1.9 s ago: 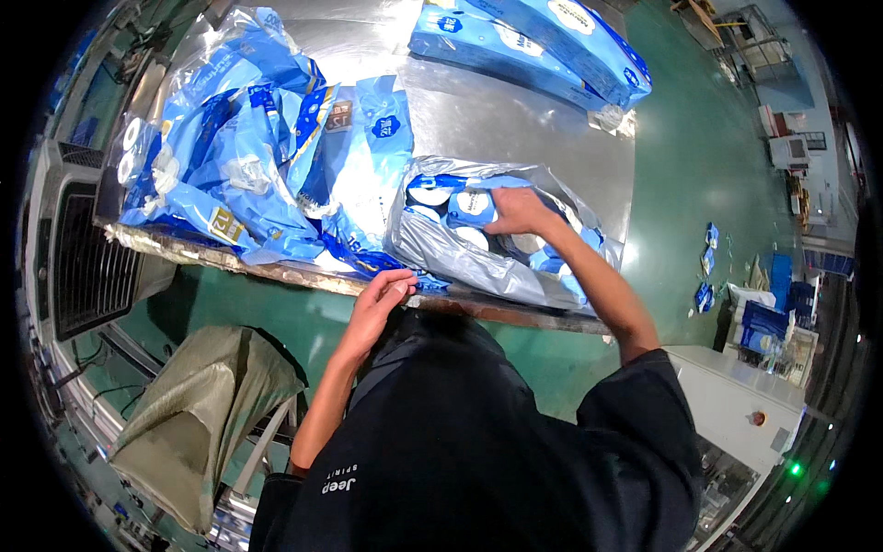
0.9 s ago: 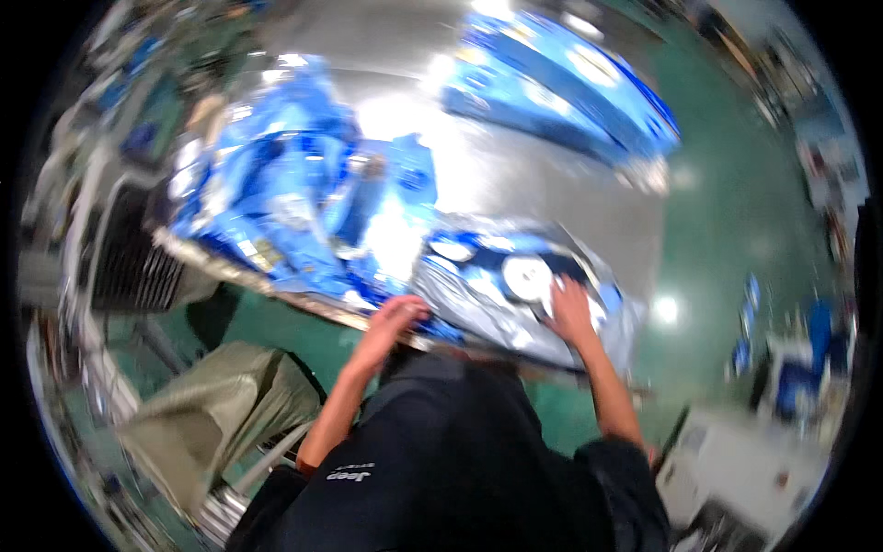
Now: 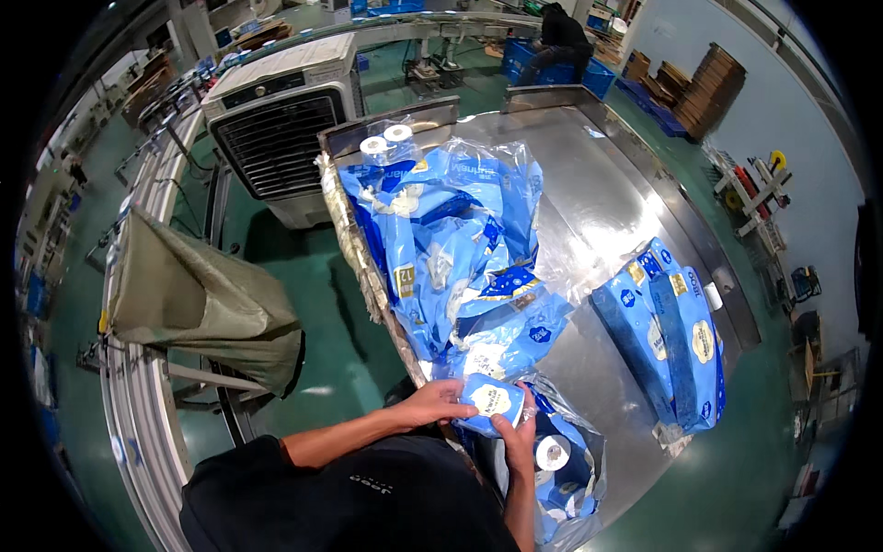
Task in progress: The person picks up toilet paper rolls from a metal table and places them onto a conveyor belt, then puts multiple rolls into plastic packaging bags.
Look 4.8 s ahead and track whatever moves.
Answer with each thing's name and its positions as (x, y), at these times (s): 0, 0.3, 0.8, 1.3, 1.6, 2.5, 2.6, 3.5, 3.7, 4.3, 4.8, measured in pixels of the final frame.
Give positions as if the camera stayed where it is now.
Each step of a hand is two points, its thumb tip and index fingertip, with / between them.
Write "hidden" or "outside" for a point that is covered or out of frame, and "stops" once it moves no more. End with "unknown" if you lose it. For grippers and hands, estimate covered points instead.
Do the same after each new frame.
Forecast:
blue toilet roll in loose clear film: (491, 403) (481, 360) (521, 289) (582, 175) (603, 138) stops
pair of blue-wrapped toilet rolls: hidden hidden hidden hidden hidden (516, 413) (516, 413) (508, 430) (523, 455) outside outside
pair of blue-wrapped toilet rolls: hidden hidden hidden hidden (557, 439) (551, 458) (546, 456) (555, 480) (540, 539) outside (144, 529)
left hand: (476, 409)/(477, 404) (472, 369)/(472, 371) (494, 332)/(473, 329) (433, 328)/(439, 321) (454, 352)/(457, 350) (476, 400)/(503, 387) (499, 413)/(520, 411) (507, 420)/(516, 412) (519, 455)/(530, 438) outside outside
right hand: (494, 417)/(519, 384) (486, 374)/(517, 355) (530, 301)/(539, 300) (573, 200)/(559, 208) (490, 336)/(493, 334) (527, 461)/(551, 447) (520, 460)/(540, 443) (539, 484)/(556, 484) outside outside (139, 503)/(144, 508)

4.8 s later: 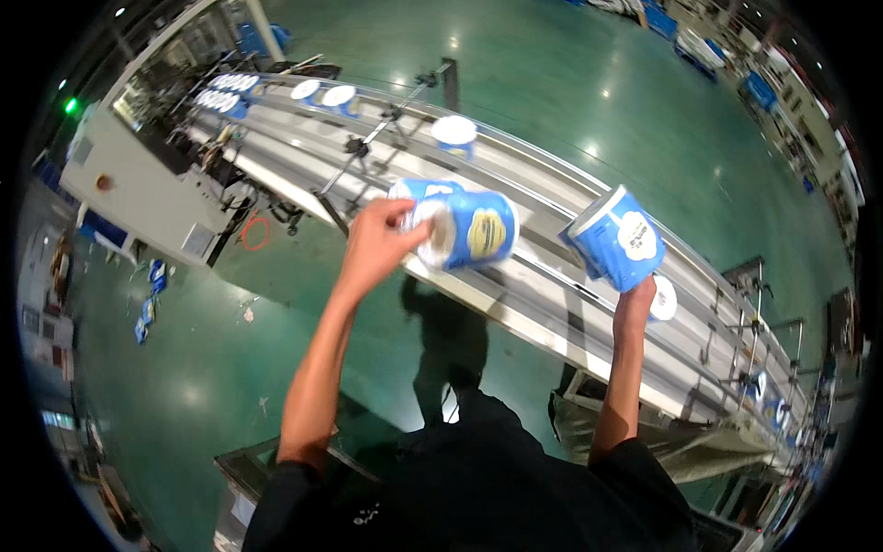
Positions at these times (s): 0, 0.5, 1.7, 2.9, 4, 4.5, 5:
gray plastic bag with blue packaging inside: hidden hidden (314, 546) outside outside stops
pair of blue-wrapped toilet rolls: (455, 224) (455, 199) hidden hidden hidden hidden hidden
pair of blue-wrapped toilet rolls: (615, 240) (644, 277) hidden hidden hidden hidden hidden
pair of blue-wrapped toilet rolls: hidden hidden hidden outside outside outside (276, 516)
left hand: (422, 229)/(406, 212) (446, 189)/(432, 179) outside outside outside outside outside
right hand: (637, 262)/(626, 252) (665, 297)/(663, 294) outside (280, 530)/(278, 528) outside outside (275, 501)/(269, 495)

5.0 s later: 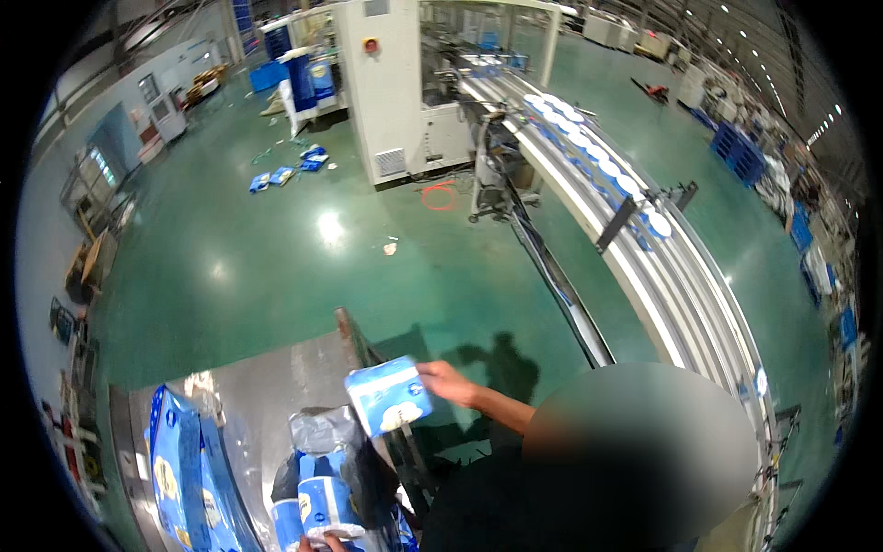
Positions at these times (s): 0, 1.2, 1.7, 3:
gray plastic bag with blue packaging inside: (328, 476) hidden hidden (354, 501)
pair of blue-wrapped toilet rolls: (317, 512) (710, 294) (692, 241) hidden
pair of blue-wrapped toilet rolls: (389, 396) (743, 361) (739, 324) hidden
left hand: (327, 531)/(313, 537) (716, 287)/(707, 279) (656, 310)/(662, 299) (372, 516)/(356, 515)
right hand: (411, 381)/(399, 373) (751, 369)/(750, 377) (720, 329)/(726, 324) (379, 498)/(356, 504)

